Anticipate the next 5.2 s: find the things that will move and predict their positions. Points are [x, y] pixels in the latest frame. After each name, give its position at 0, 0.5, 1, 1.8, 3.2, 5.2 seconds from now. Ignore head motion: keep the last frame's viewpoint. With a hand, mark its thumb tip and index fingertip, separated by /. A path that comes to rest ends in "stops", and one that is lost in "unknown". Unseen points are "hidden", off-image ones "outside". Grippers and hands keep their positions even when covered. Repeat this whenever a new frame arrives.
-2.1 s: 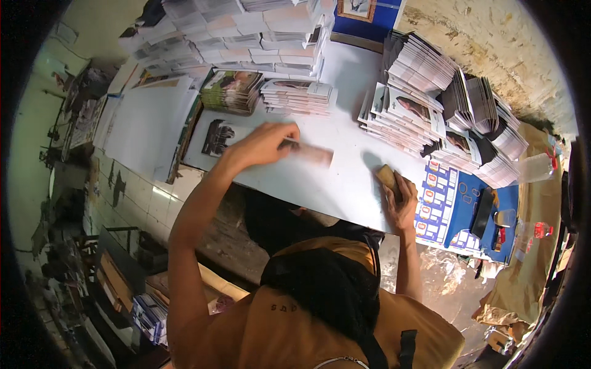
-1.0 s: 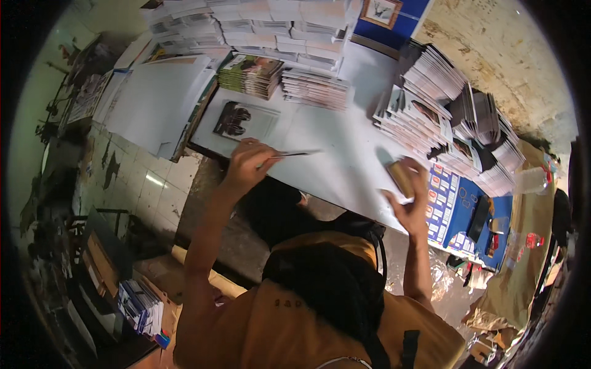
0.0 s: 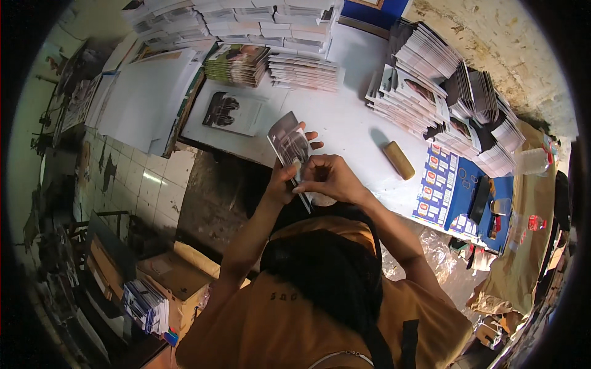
folded printed brochure: [292, 155] [292, 133] [324, 152] [326, 141] [309, 144] [312, 146]
tan wooden creasing block: [399, 161] [399, 161] [399, 161] [399, 161] [399, 161] [346, 176]
left hand: [295, 164]/[302, 124] [287, 158]/[290, 123] [307, 187]/[326, 137] [334, 150]/[319, 126] [301, 157]/[296, 134] [300, 160]/[296, 137]
right hand: [298, 187]/[311, 181] [339, 127]/[327, 134] [354, 136]/[352, 131] [337, 144]/[342, 123] [312, 155]/[312, 131] [357, 183]/[347, 165]

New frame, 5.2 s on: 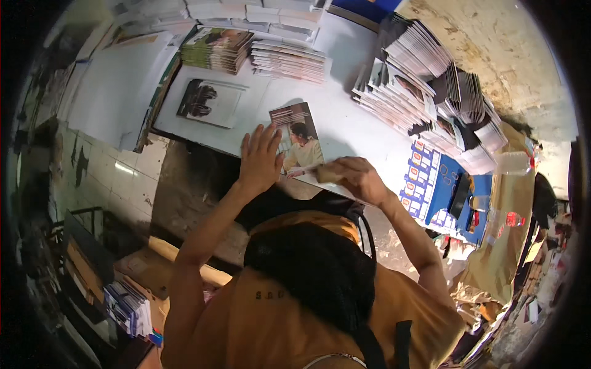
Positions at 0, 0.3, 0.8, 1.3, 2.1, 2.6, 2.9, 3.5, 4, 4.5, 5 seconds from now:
folded printed brochure: [296, 138] [305, 143] [301, 127] [292, 164] [286, 142] [295, 148] [294, 148] [300, 143] [301, 154] [299, 148] [297, 145]
tan wooden creasing block: [332, 173] [373, 135] [384, 147] stops
left hand: [282, 153]/[280, 129] [303, 178]/[304, 156] [255, 134]/[254, 120] [252, 150]/[305, 134] [272, 156]/[282, 115] [297, 184]/[291, 119] [298, 185]/[290, 119] [292, 163]/[281, 116] [291, 135]/[298, 132] [270, 128]/[289, 131] [268, 120]/[284, 132]
right hand: [342, 178]/[333, 160] [371, 142]/[380, 119] [325, 160]/[319, 144] [312, 151]/[310, 121] [300, 156]/[303, 143] [303, 159]/[305, 143] [302, 159]/[305, 143] [306, 150]/[312, 143] [311, 139]/[309, 151] [308, 131]/[303, 144] [312, 125]/[305, 138]

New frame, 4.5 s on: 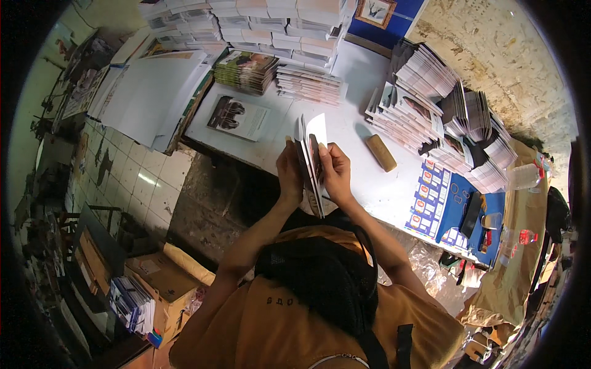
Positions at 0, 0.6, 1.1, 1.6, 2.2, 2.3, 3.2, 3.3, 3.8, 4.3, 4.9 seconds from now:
folded printed brochure: [311, 161] [309, 158] [304, 139] [309, 129] [314, 133] [314, 132] [318, 131] [317, 131] [319, 129] stops
left hand: [286, 142]/[303, 146] [284, 135]/[299, 147] [237, 124]/[251, 128] [207, 121]/[221, 125] [218, 120]/[225, 128] [218, 119]/[226, 128] [219, 117]/[227, 126] [219, 116]/[227, 124] [219, 114]/[228, 121] unknown
right hand: [319, 145]/[315, 157] [323, 141]/[317, 152] [363, 124]/[354, 134] [401, 122]/[391, 129] [403, 124]/[394, 131] stops

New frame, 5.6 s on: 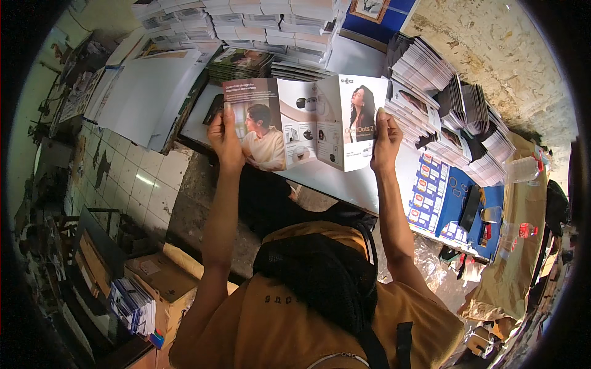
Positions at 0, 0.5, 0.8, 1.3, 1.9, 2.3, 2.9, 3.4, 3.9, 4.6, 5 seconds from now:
folded printed brochure: [312, 122] [313, 124] [311, 126] [300, 131] [306, 140] [304, 140] [318, 149] [317, 168] [332, 170] [310, 144] [311, 148]
left hand: [227, 105]/[239, 107] [235, 106]/[257, 107] [241, 110]/[263, 116] [247, 109]/[268, 119] [269, 125]/[280, 117] [269, 125]/[281, 122] [300, 162]/[302, 156] [311, 165]/[314, 155] [296, 172]/[296, 173] [316, 138]/[315, 128] [308, 139]/[309, 123]
right hand: [381, 110]/[370, 115] [373, 111]/[362, 114] [367, 114]/[353, 112] [342, 116]/[330, 120] [325, 119]/[311, 126] [325, 122]/[324, 133] [320, 160]/[329, 113] [317, 164]/[315, 156] [348, 129]/[349, 138] [321, 158]/[323, 136] [312, 159]/[316, 138]

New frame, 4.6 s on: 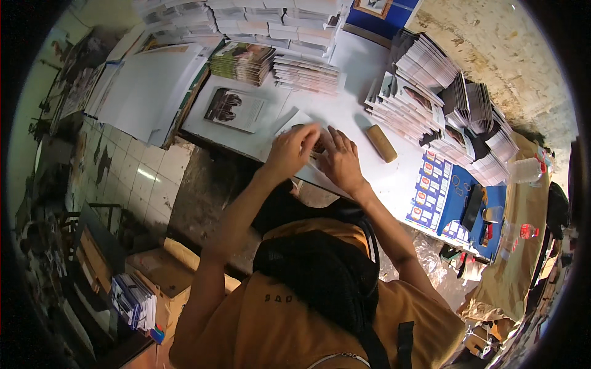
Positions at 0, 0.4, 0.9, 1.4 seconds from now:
folded printed brochure: [309, 140] [310, 144] [305, 146] [297, 171]
left hand: [316, 134]/[314, 124] [308, 135]/[308, 118] [302, 126]/[303, 109] [275, 174]/[277, 175]
right hand: [320, 154]/[322, 132] [311, 155]/[315, 134] [310, 157]/[315, 136] [304, 180]/[307, 157]

